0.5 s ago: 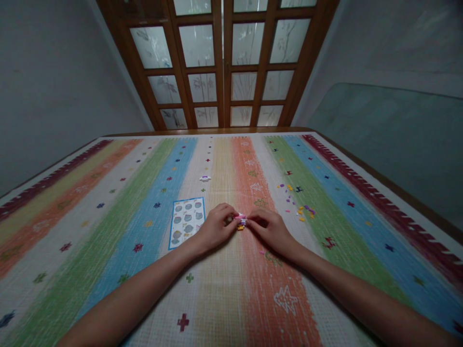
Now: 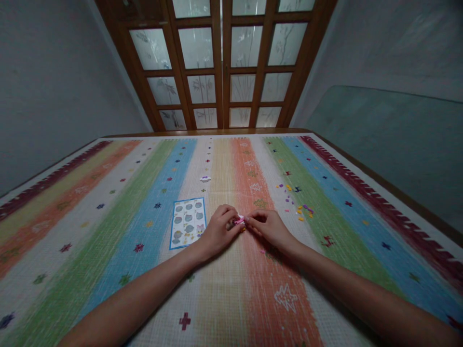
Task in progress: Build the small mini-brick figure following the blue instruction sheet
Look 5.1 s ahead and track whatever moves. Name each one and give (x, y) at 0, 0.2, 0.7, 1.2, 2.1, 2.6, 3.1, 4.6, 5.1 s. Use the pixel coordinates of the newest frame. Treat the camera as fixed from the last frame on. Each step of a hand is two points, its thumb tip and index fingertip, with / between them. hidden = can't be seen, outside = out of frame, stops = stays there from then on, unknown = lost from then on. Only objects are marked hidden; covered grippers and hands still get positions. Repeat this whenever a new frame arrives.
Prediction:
white, pink, purple and yellow mini-brick figure: (239, 221) (239, 223) (252, 227) (257, 229) stops
left hand: (243, 224)/(240, 224) (243, 229)/(241, 222) (258, 232)/(253, 220) (264, 235)/(259, 223) (267, 233)/(260, 223) (265, 237)/(259, 225) (266, 237)/(260, 224) stops
right hand: (244, 219)/(246, 225) (244, 218)/(245, 224) (269, 216)/(252, 216) (276, 221)/(257, 219) (280, 219)/(257, 220) (275, 217)/(260, 221) (277, 218)/(262, 220) (283, 226)/(261, 224) (281, 229)/(266, 231)

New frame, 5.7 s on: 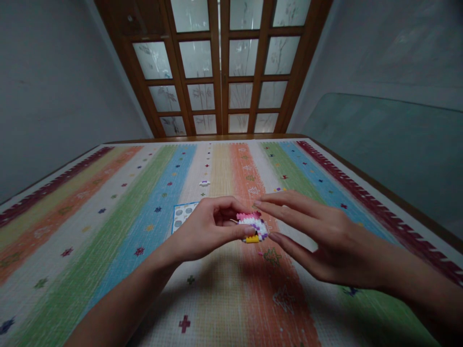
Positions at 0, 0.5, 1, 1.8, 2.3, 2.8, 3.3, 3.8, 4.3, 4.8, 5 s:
white, pink, purple and yellow mini-brick figure: (252, 227) (254, 230) (252, 228) (254, 232) (250, 226) (241, 207) stops
small pink brick: hidden hidden hidden hidden hidden (260, 254) (261, 249) (271, 208) (255, 210) stops
left hand: (260, 232)/(256, 222) (264, 237)/(257, 226) (262, 237)/(253, 222) (257, 240)/(262, 222) (256, 231)/(259, 216) (245, 218)/(249, 201) (244, 216)/(252, 200) (240, 216)/(252, 200) stops
right hand: (275, 236)/(254, 212) (268, 233)/(252, 221) (268, 232)/(255, 210) (268, 220)/(260, 221) (277, 215)/(270, 214) (265, 256)/(261, 261) (265, 243)/(262, 248) (279, 210)/(270, 211) (269, 213)/(253, 210) stops

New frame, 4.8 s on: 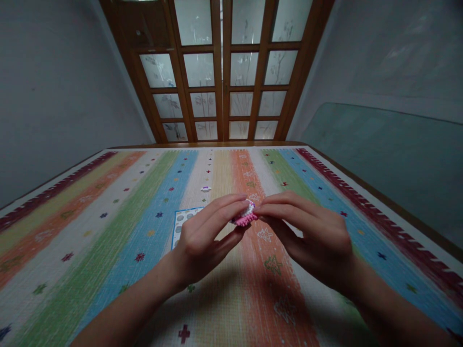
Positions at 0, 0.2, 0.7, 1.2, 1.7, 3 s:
white, pink, purple and yellow mini-brick figure: (245, 214) (245, 214) (245, 213) (243, 205) (244, 207) (239, 204)
left hand: (242, 226)/(253, 209) (241, 226)/(252, 210) (241, 221)/(250, 208) (238, 215)/(247, 201) (238, 216)/(248, 204) (241, 216)/(238, 199)
right hand: (268, 218)/(252, 217) (268, 219)/(253, 218) (261, 216)/(253, 218) (250, 205)/(248, 205) (247, 208)/(247, 213) (243, 212)/(241, 198)

